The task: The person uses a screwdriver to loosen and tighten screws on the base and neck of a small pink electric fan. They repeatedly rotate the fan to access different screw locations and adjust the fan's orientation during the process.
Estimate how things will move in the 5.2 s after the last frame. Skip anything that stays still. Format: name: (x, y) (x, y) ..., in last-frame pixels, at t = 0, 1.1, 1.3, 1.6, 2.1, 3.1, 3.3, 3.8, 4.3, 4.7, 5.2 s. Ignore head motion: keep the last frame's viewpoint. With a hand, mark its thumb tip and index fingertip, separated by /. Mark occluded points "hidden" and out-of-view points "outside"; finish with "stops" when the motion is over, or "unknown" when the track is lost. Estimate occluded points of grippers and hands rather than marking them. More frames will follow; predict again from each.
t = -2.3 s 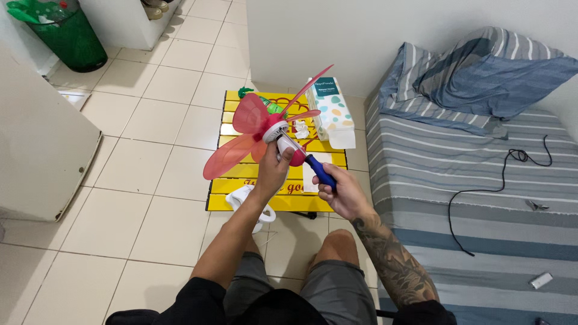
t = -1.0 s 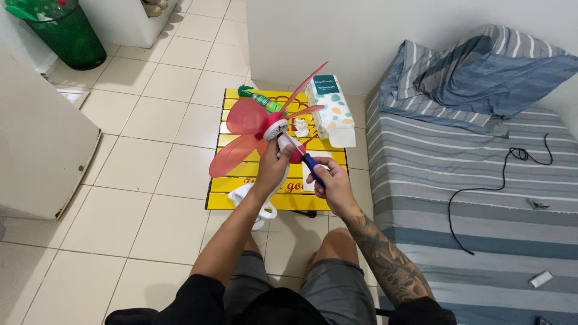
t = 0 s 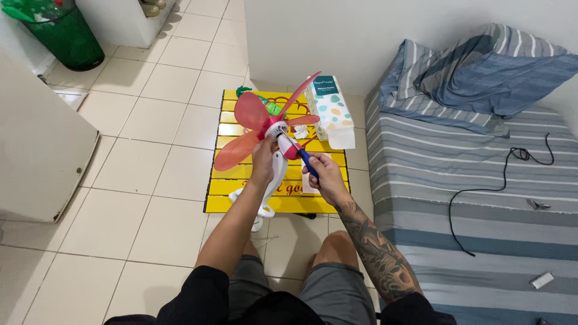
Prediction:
blue-handled screwdriver: (303, 154) (296, 158) (296, 157) (298, 156) (299, 159) (294, 155) (293, 154) (297, 156) (293, 155) (288, 156) (285, 155)
left hand: (270, 134)/(279, 133) (261, 127)/(283, 133) (261, 127)/(282, 132) (261, 128)/(280, 131) (267, 131)/(281, 136) (259, 127)/(279, 131) (258, 128)/(278, 131) (257, 128)/(276, 128) (259, 128)/(278, 131) (253, 130)/(274, 130) (251, 129)/(270, 128)
right hand: (312, 159)/(306, 155) (304, 166)/(300, 159) (305, 165)/(300, 159) (314, 161)/(302, 155) (313, 165)/(306, 165) (303, 167)/(300, 161) (296, 168)/(302, 155) (304, 167)/(307, 157) (297, 169)/(300, 154) (291, 168)/(293, 153) (289, 166)/(291, 157)

